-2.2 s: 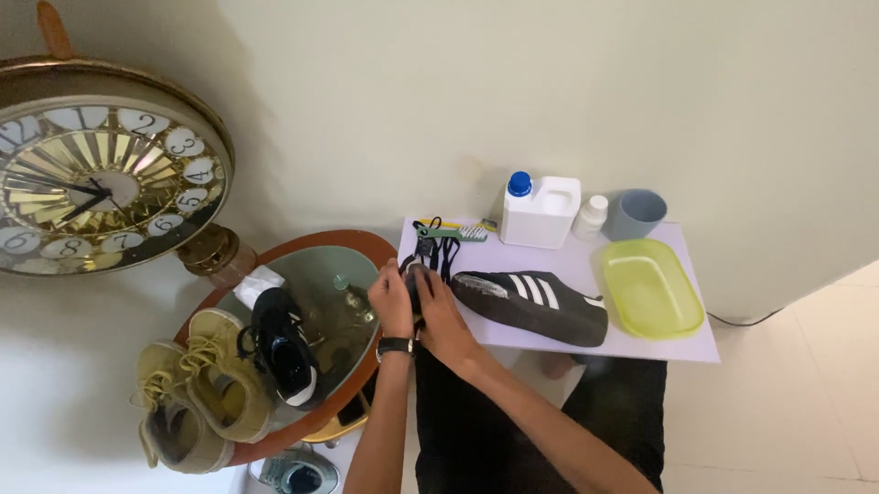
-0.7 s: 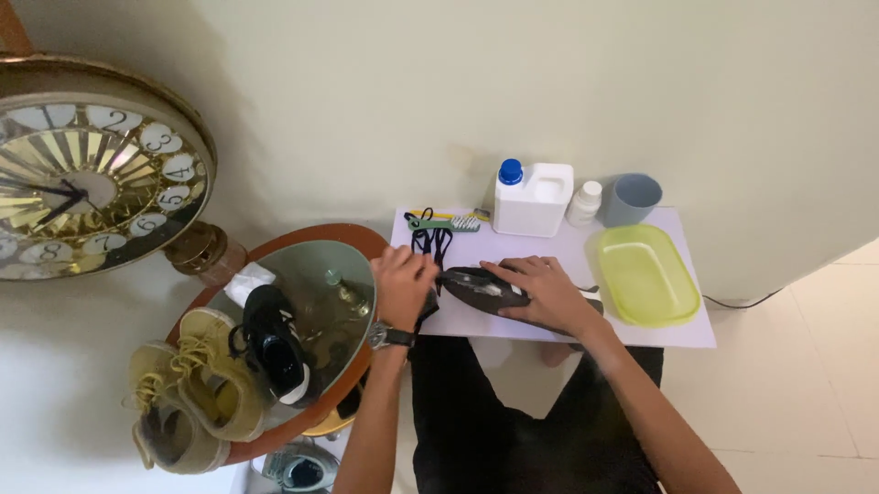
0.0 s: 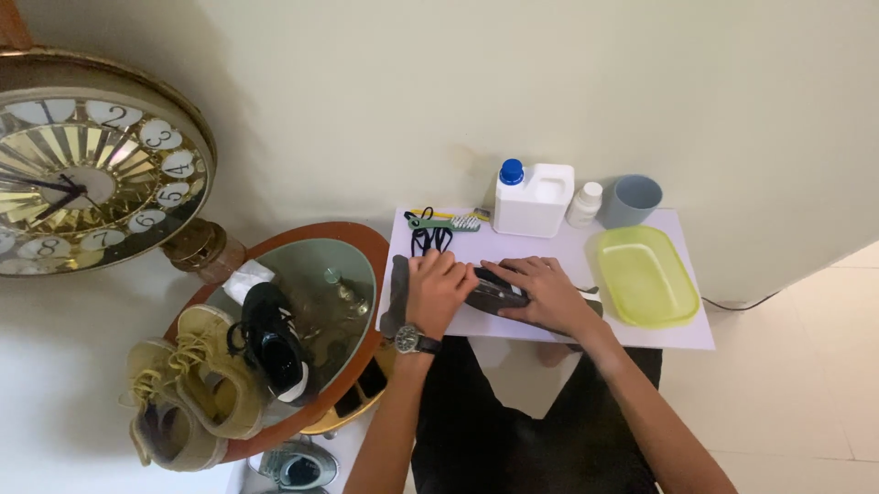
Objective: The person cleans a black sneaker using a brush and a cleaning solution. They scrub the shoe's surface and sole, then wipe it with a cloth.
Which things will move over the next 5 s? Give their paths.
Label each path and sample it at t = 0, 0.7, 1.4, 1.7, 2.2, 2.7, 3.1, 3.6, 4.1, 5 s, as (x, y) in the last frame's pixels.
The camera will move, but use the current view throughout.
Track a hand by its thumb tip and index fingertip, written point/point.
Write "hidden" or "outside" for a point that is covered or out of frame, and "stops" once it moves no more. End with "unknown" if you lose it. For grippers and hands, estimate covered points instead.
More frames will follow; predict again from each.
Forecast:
black toothbrush: (474, 281) (445, 252) (507, 261) (471, 265) (460, 270) (468, 270) (470, 270) (481, 272) (468, 272) (451, 273)
left hand: (470, 262)/(457, 282) (426, 258)/(432, 282) (488, 278)/(496, 287) (448, 263)/(454, 290) (459, 254)/(432, 273) (475, 262)/(447, 275) (481, 268)/(455, 279) (494, 269)/(468, 279) (480, 264)/(456, 275) (463, 263)/(435, 274)
right hand: (497, 316)/(487, 266) (503, 311)/(498, 255) (540, 275)/(528, 260) (514, 325)/(501, 266) (509, 312)/(492, 270) (509, 312)/(491, 268) (509, 312)/(490, 271) (508, 313)/(490, 273) (507, 315)/(500, 263) (507, 314)/(500, 261)

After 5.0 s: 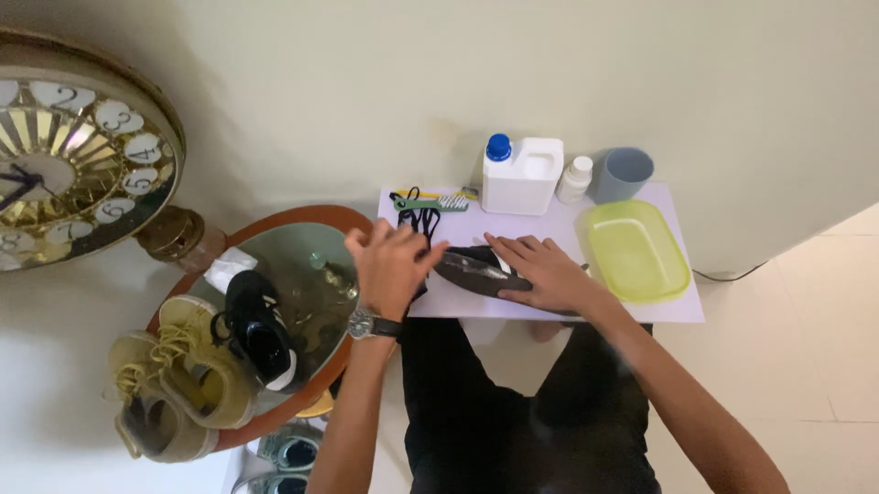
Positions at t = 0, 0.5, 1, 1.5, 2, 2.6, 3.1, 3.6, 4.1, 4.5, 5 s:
black toothbrush: (437, 254) (435, 255) (459, 260) (442, 256) (437, 254) (441, 261) (439, 262) (437, 261) (433, 261) (429, 264) (438, 260)
left hand: (449, 244)/(421, 255) (447, 246)/(419, 261) (472, 255)/(446, 267) (462, 253)/(435, 266) (456, 255)/(427, 268) (462, 256)/(435, 276) (461, 261)/(429, 286) (459, 255)/(430, 278) (459, 263)/(427, 271) (454, 265)/(426, 275) (457, 250)/(437, 266)

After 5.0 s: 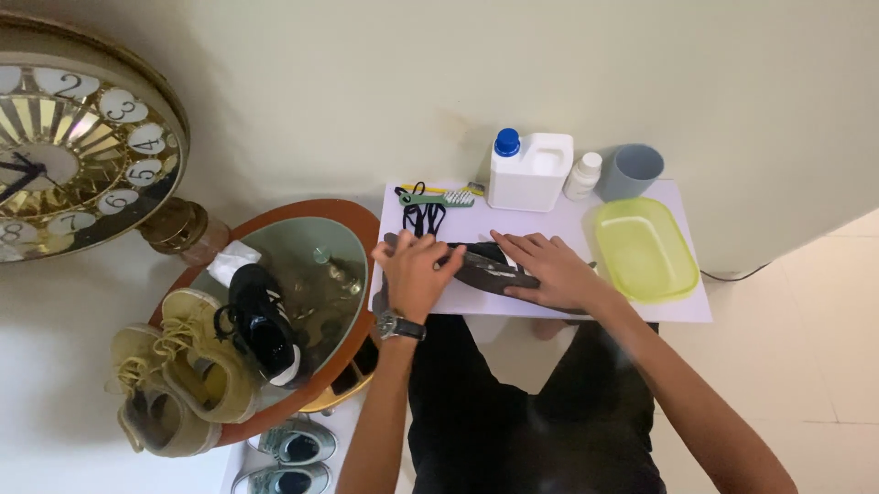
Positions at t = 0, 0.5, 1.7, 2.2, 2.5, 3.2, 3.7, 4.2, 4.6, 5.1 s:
black toothbrush: (445, 257) (407, 260) (438, 252) (421, 250) (477, 256) (421, 255) (414, 264) (436, 273) (465, 281) (462, 282)
left hand: (464, 247)/(443, 263) (440, 244)/(424, 260) (440, 232)/(425, 258) (440, 231)/(426, 252) (437, 227)/(422, 237) (416, 235)/(411, 254) (384, 264)/(390, 294) (409, 269)/(412, 301) (457, 273)/(454, 306) (452, 276)/(451, 305)

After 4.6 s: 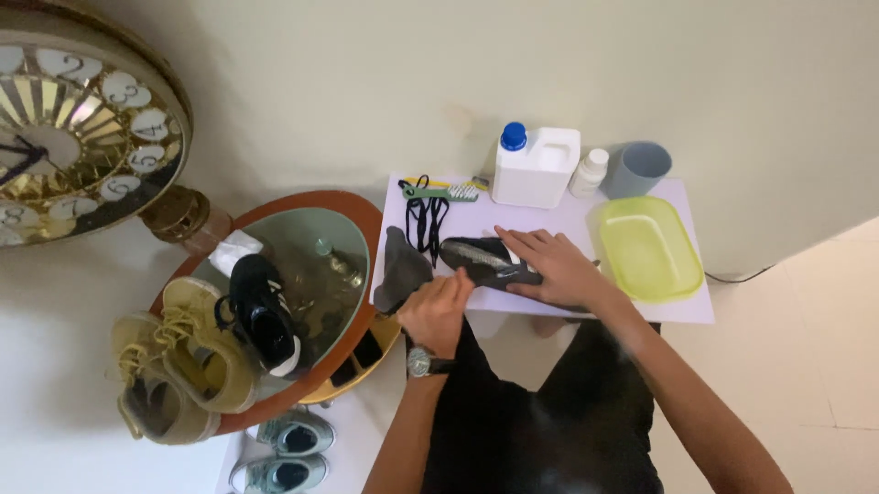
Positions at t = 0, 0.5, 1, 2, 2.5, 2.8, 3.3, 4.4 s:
black toothbrush: (467, 279) (464, 279) (461, 276) (441, 242) (465, 244) (447, 240) (468, 246) (490, 252)
left hand: (458, 270)/(455, 303) (454, 273)/(452, 302) (451, 269)/(448, 301) (457, 226)/(428, 246) (482, 235)/(454, 243) (466, 222)/(437, 240) (487, 236)/(461, 243) (512, 249)/(483, 253)
right hand: (504, 290)/(494, 232) (504, 291)/(494, 233) (505, 291)/(495, 234) (517, 290)/(492, 255) stops

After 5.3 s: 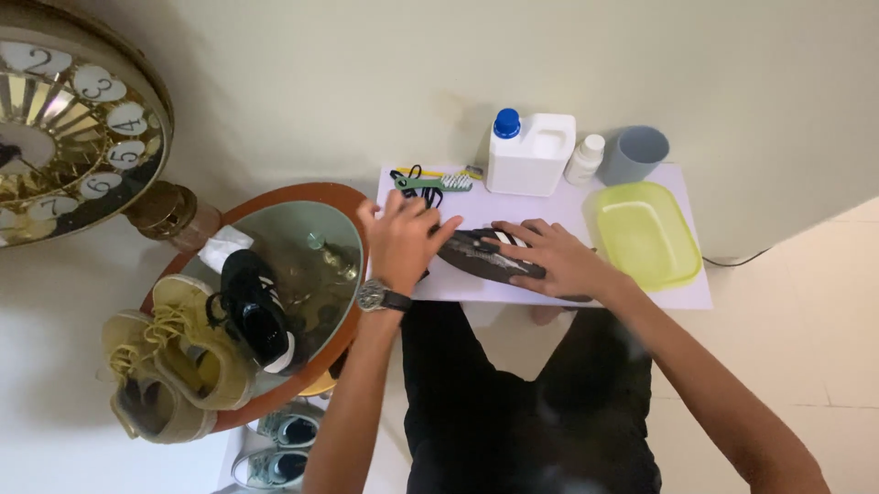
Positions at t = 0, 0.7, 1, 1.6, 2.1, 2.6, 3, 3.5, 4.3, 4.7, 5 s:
black toothbrush: (442, 232) (470, 238) (440, 231) (472, 227) (601, 223) (629, 226) (645, 227) (638, 251) stops
dark grey cloth: (387, 263) (387, 263) (387, 263) (387, 263) (387, 263) (387, 263) (387, 263) (413, 245) (396, 258) (414, 252) (433, 250)
left hand: (463, 217)/(438, 233) (485, 232)/(458, 242) (458, 219)/(431, 230) (447, 231)/(452, 257) (567, 246)/(571, 231) (594, 233)/(605, 225) (610, 231)/(610, 214) (426, 243)/(404, 216) (391, 270)/(393, 247) (397, 237)/(390, 220) (424, 245)/(422, 220)
right hand: (511, 279)/(490, 246) (510, 279)/(487, 242) (510, 277)/(487, 242) (515, 275)/(498, 227) (631, 233)/(625, 226) (671, 245)/(686, 220) (660, 239)/(677, 212) (438, 266)/(423, 239) (367, 317)/(363, 246) (465, 285)/(443, 234) (518, 293)/(507, 223)

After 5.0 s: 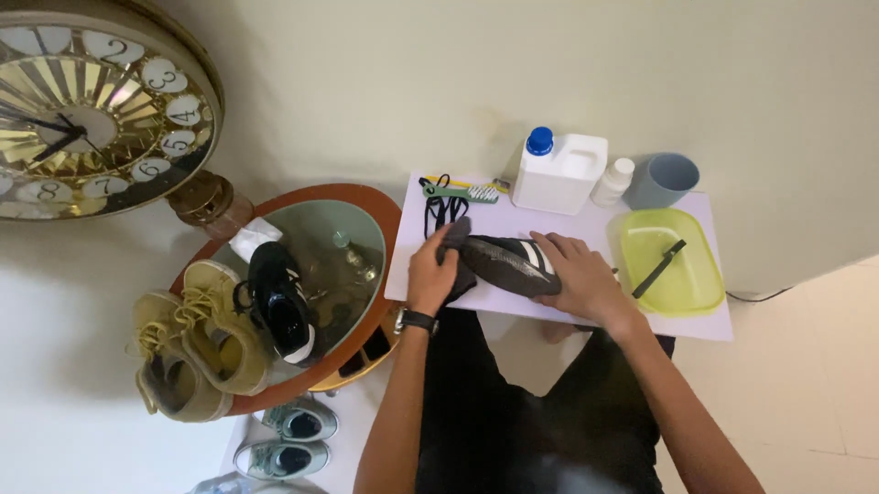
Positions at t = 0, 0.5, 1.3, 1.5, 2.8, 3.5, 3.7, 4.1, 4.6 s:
dark grey cloth: (456, 255) (475, 257) (527, 317) (474, 285) (471, 278) (473, 289) (462, 294) (474, 285) (442, 286)
left hand: (451, 249)/(450, 224) (498, 274)/(503, 241) (516, 314)/(535, 293) (459, 289)/(472, 261) (475, 293)/(486, 272) (475, 300)/(489, 288) (457, 299)/(471, 288) (479, 295)/(497, 280) (422, 280)/(424, 259)

